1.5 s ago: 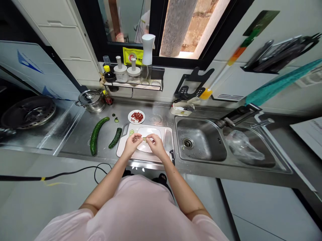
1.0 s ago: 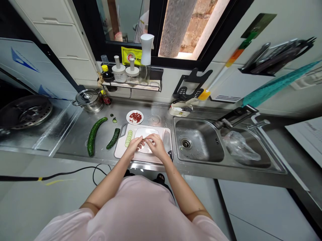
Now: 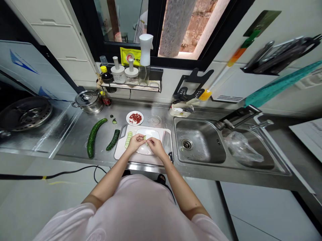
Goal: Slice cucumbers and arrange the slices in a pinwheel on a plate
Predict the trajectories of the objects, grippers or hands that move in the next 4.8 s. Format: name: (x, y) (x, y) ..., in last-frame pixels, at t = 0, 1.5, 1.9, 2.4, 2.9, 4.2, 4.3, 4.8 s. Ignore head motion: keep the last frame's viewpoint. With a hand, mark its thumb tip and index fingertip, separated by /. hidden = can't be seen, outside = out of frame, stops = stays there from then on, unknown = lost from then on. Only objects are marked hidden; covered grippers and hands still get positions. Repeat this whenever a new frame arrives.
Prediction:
left hand: (146, 141)/(144, 137) (146, 135)/(147, 132) (146, 133)/(147, 130) (146, 133)/(147, 130) (145, 133)/(147, 130) (131, 144)/(130, 141) (128, 145)/(127, 142) (127, 147)/(125, 146)
right hand: (148, 141)/(147, 142) (147, 138)/(147, 137) (148, 137)/(148, 135) (148, 136)/(148, 135) (148, 136)/(148, 135) (151, 146)/(150, 142) (151, 146)/(151, 142) (154, 148)/(152, 145)

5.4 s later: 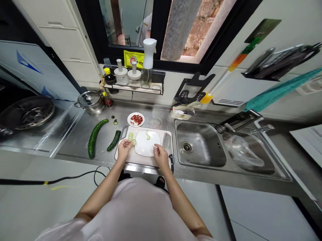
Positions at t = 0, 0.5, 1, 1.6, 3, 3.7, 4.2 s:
thin cucumber slice: (134, 142) (145, 138) (146, 136) (147, 135) (144, 133) (148, 133) (148, 133)
left hand: (133, 143)/(130, 143) (143, 139)/(140, 137) (141, 135)/(141, 135) (145, 133)/(147, 135) (147, 135)/(142, 129) (146, 134)/(144, 132) (145, 135)/(145, 134)
right hand: (156, 148)/(154, 145) (151, 137)/(149, 133) (149, 134)/(148, 135) (151, 133)/(149, 135) (149, 135)/(149, 137) (151, 133)/(151, 134) (152, 133)/(152, 134)

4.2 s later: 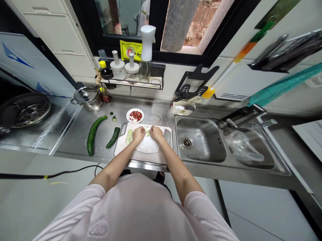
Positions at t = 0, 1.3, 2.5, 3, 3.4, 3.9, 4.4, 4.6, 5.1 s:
left hand: (144, 132)/(145, 131) (145, 134)/(148, 133) (146, 134)/(147, 133) (144, 134)/(147, 132) (140, 137)/(143, 135) (130, 143)/(131, 140) (127, 143)/(125, 142) stops
right hand: (151, 130)/(152, 130) (152, 131)/(153, 129) (149, 134)/(151, 133) (150, 134)/(151, 133) (151, 141)/(152, 141) (151, 148)/(151, 149) (153, 148)/(152, 149) stops

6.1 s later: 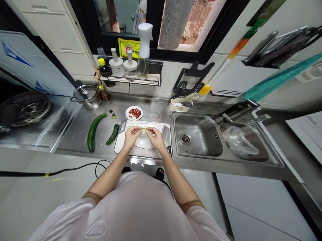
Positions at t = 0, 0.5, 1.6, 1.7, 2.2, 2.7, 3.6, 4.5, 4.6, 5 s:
thin cucumber slice: (144, 131) (145, 131) (145, 131) (145, 130) (146, 130) (148, 132) (153, 136) stops
left hand: (142, 131)/(141, 129) (142, 130)/(141, 134) (146, 132)/(144, 129) (146, 132)/(144, 129) (148, 131)/(145, 128) (149, 132)/(146, 128) (151, 136)/(152, 134) (153, 136)/(153, 133) stops
right hand: (147, 131)/(147, 130) (148, 130)/(148, 131) (149, 132)/(148, 133) (149, 132)/(148, 133) (149, 131)/(149, 133) (150, 132)/(150, 134) (156, 137)/(156, 139) stops

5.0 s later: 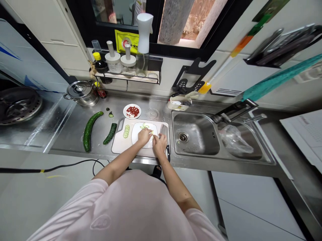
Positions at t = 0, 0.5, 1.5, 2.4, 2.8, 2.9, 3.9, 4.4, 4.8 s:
thin cucumber slice: (126, 137) (126, 137) (126, 137) (126, 137) (126, 137) (125, 137) (122, 138) (122, 137) (129, 131)
left hand: (152, 134)/(152, 131) (152, 133)/(152, 131) (152, 134)/(152, 132) (148, 135)/(149, 133) (135, 138)/(136, 136) (132, 138)/(132, 136) (125, 137)/(122, 136) (125, 137)/(124, 137) (129, 132)/(126, 131)

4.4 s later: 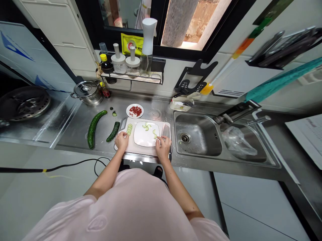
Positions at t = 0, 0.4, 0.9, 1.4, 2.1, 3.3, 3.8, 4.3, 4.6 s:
thin cucumber slice: (125, 135) (131, 129) (139, 128) (143, 128) (143, 130) (142, 127) (143, 127) (150, 127) (153, 131)
left hand: (127, 135)/(126, 135) (132, 130)/(129, 129) (138, 131)/(135, 129) (142, 132)/(138, 130) (139, 128)/(148, 137) (145, 130)/(140, 127) (146, 130)/(140, 125) (148, 129)/(145, 124) (151, 132)/(149, 129)
right hand: (158, 141)/(157, 138) (158, 139)/(157, 136) (154, 133)/(153, 128) (143, 129)/(142, 126) (145, 126)/(145, 129) (146, 127)/(147, 130) (147, 128)/(148, 130) (153, 127)/(154, 129) (155, 129)/(157, 131)

